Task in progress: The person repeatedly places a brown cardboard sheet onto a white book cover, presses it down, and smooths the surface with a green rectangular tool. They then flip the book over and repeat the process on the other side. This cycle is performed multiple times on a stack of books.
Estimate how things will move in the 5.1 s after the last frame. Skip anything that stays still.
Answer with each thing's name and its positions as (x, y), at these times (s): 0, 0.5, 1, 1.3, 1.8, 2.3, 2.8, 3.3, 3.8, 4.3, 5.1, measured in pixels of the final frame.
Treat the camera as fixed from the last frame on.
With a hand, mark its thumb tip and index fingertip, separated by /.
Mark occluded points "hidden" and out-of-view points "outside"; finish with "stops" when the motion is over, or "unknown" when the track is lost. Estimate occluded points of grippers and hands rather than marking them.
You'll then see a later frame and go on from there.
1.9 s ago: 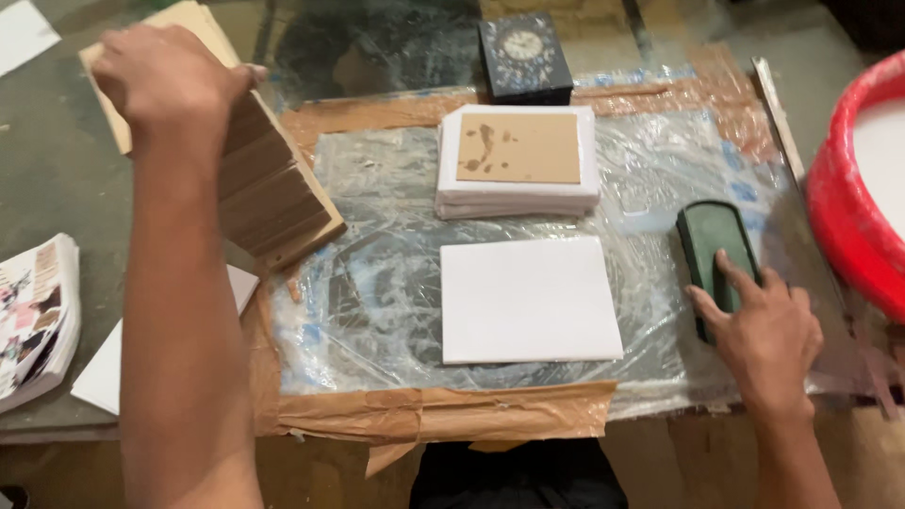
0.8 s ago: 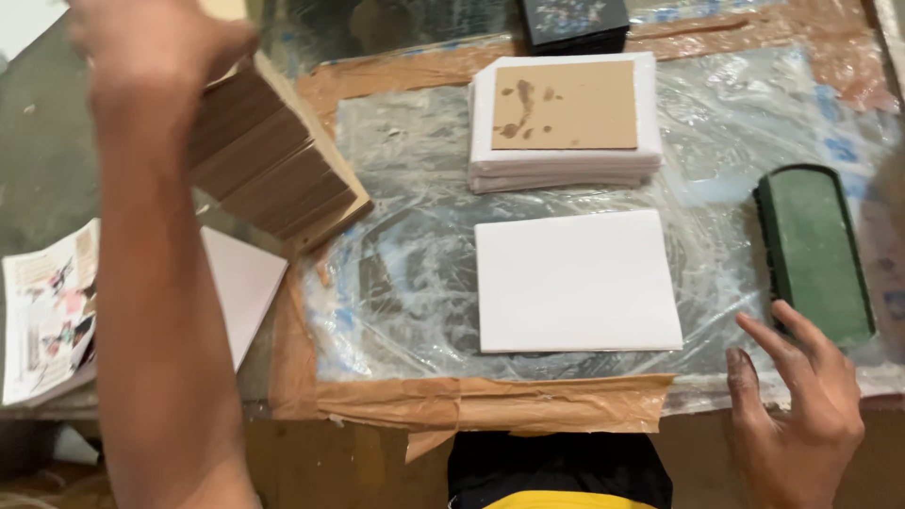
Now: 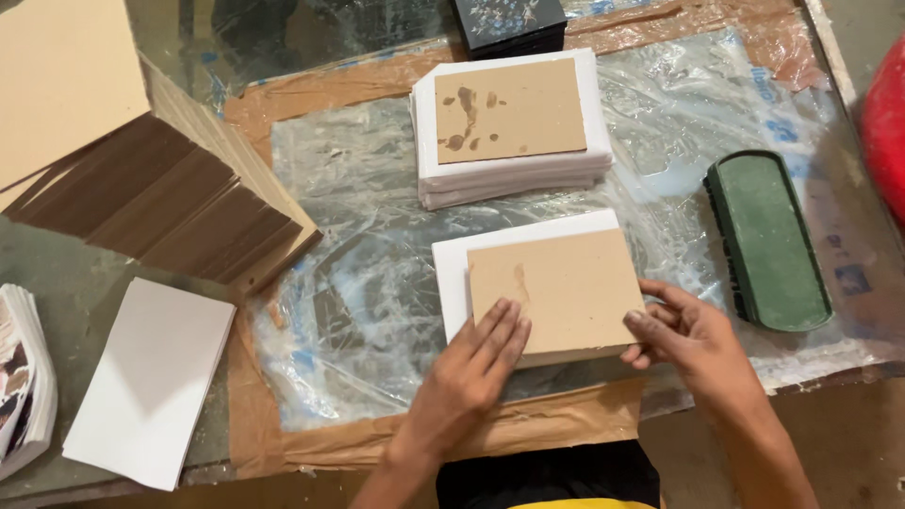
green rectangular brush: (768, 240) (768, 240) (768, 240) (768, 240) (768, 240) (768, 240) (768, 240) (700, 209) (722, 254) (461, 282) (758, 234)
brown cardboard sheet: (554, 294) (539, 287) (539, 283) (545, 298) (545, 298) (544, 286) (525, 100) (503, 100) stops
white cover sheet: (526, 247) (526, 247) (526, 247) (526, 247) (546, 293) (547, 286) (525, 102) (504, 106) stops
left hand: (496, 360)/(522, 317) (494, 365)/(516, 316) (489, 337)/(504, 303) (490, 294)/(452, 246) (463, 270)/(442, 268) (499, 315)/(460, 248) (456, 122)/(426, 77) (467, 341)/(449, 261) (477, 338)/(490, 280) (674, 388)/(692, 348) (160, 92)/(141, 85)
right hand: (634, 313)/(627, 281) (611, 317)/(606, 276) (608, 310)/(606, 281) (557, 334)/(558, 297) (555, 329)/(560, 289) (575, 325)/(581, 286) (730, 312)/(742, 273) (655, 258)/(696, 192) (663, 290)/(704, 230) (444, 339)/(457, 252) (677, 337)/(691, 296)

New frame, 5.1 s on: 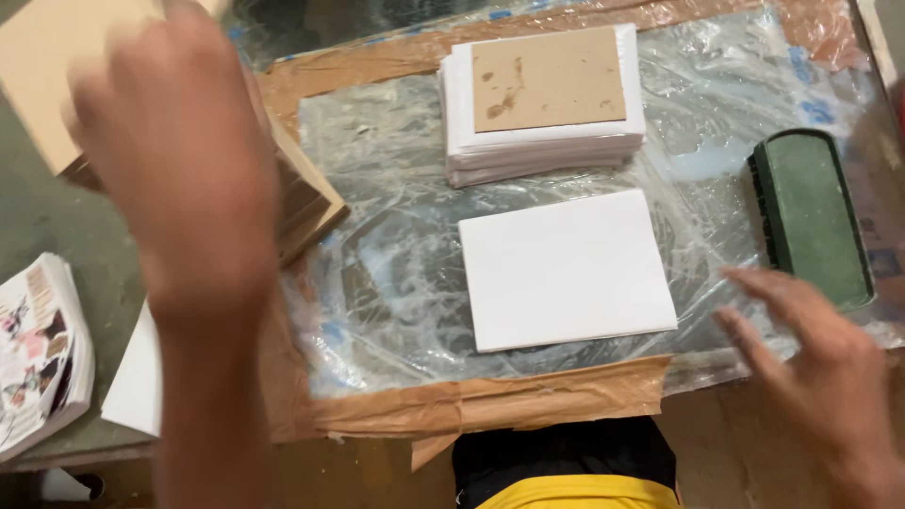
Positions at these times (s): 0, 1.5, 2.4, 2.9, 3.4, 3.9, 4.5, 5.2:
left hand: (235, 77)/(217, 70) (504, 260)/(467, 222) (501, 256)/(464, 222) (501, 250)/(464, 225) (501, 251)/(456, 221) (519, 281)/(468, 247) (510, 277)/(467, 241) (474, 241)/(467, 245)
right hand: (729, 317)/(744, 276) (579, 297)/(577, 257) (575, 298)/(576, 259) (574, 294)/(575, 255) stops

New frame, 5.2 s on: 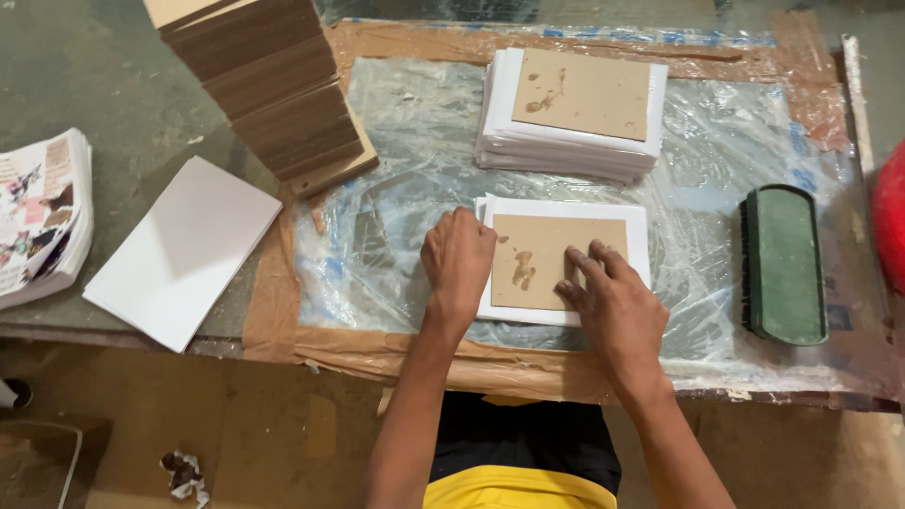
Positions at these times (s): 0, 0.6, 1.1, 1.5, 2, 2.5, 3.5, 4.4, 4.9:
green rectangular brush: (785, 264) (785, 264) (785, 264) (785, 264) (788, 237) (750, 198) (751, 270) (788, 219) (781, 240)
brown cardboard sheet: (559, 263) (585, 253) (588, 178) (581, 89) stops
white cover sheet: (563, 262) (591, 251) (593, 186) (585, 92) (577, 95) stops
left hand: (483, 225)/(475, 228) (545, 278)/(538, 194) (536, 196)/(499, 123) (537, 90)/(530, 31) (494, 275)/(506, 193) (478, 300)/(490, 218) (557, 345)/(580, 284) (236, 83)/(206, 62) unknown
right hand: (562, 285)/(575, 251) (583, 281)/(603, 243) (689, 384)/(677, 364) (707, 393)/(697, 371) (761, 281)/(813, 242) (710, 213)/(761, 196) (705, 287)/(753, 250) (740, 257)/(777, 239) (664, 305)/(684, 266)

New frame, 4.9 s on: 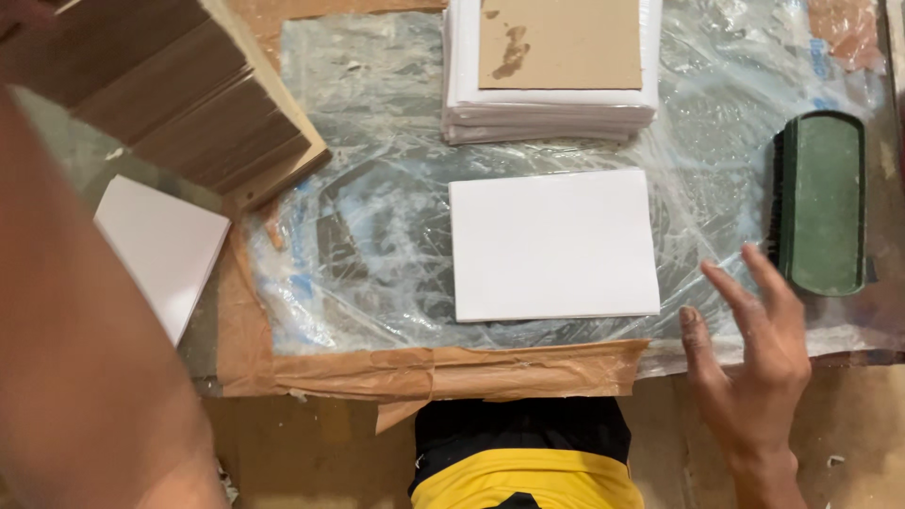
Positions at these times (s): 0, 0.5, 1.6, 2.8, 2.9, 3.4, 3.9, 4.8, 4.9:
brown cardboard sheet: hidden hidden (588, 215) outside outside outside stops
right hand: (687, 313)/(711, 270) (682, 301)/(710, 260) (648, 287)/(649, 240) (653, 317)/(647, 294) (645, 310)/(641, 290) (592, 295)/(593, 253) (559, 301)/(566, 267) (566, 295)/(573, 265) (565, 294)/(575, 262)

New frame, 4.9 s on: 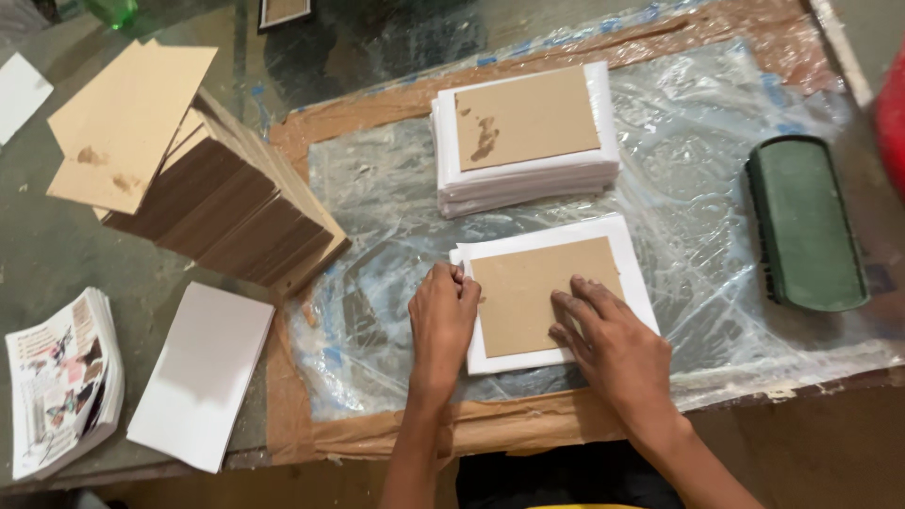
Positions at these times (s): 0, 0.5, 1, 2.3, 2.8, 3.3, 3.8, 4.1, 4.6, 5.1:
green rectangular brush: (807, 223) (807, 223) (807, 223) (807, 223) (807, 223) (807, 223) (535, 236) (755, 252) (402, 296) (768, 224)
brown cardboard sheet: (547, 297) (550, 288) (520, 124) (532, 120) stops
white cover sheet: (553, 294) (551, 287) (527, 135) (530, 124) stops
white cover sheet: hidden hidden (535, 268) (551, 275) (550, 286) stops
left hand: (468, 276)/(458, 278) (510, 320)/(447, 256) (458, 171)/(421, 107) (482, 312)/(455, 267) (483, 323)/(458, 284) (490, 325)/(467, 266) (488, 332)/(472, 268) (476, 326)/(481, 294) (668, 389)/(670, 349) (177, 161)/(147, 138)
right hand: (557, 324)/(560, 295) (570, 324)/(573, 289) (754, 355)/(747, 319) (640, 329)/(660, 291) (638, 342)/(661, 298) (753, 260)/(822, 212) (522, 318)/(533, 241) (710, 294)/(752, 229) (407, 347)/(421, 267) (709, 287)/(728, 239)

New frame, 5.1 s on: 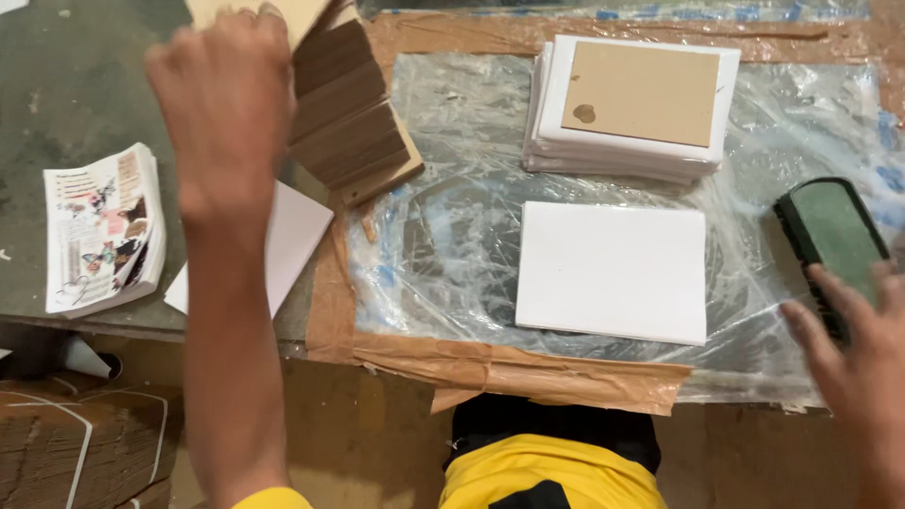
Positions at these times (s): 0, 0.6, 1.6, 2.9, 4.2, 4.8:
green rectangular brush: (837, 247) (837, 247) (837, 247) (837, 247) (677, 236) (519, 258)
brown cardboard sheet: (269, 17) (623, 286) (632, 288) (634, 292) (619, 105) (619, 105)
white cover sheet: (611, 271) (611, 271) (611, 271) (641, 291) (618, 110) (618, 110)
left hand: (283, 54)/(259, 19) (558, 331)/(590, 290) (572, 267)/(552, 224) (587, 317)/(565, 258) (533, 331)/(534, 256) (703, 416)/(724, 366)
right hand: (783, 315)/(819, 272) (682, 336)/(692, 298) (647, 315)/(656, 274) (646, 322)/(668, 284) (652, 298)/(691, 249) (503, 304)/(541, 234)

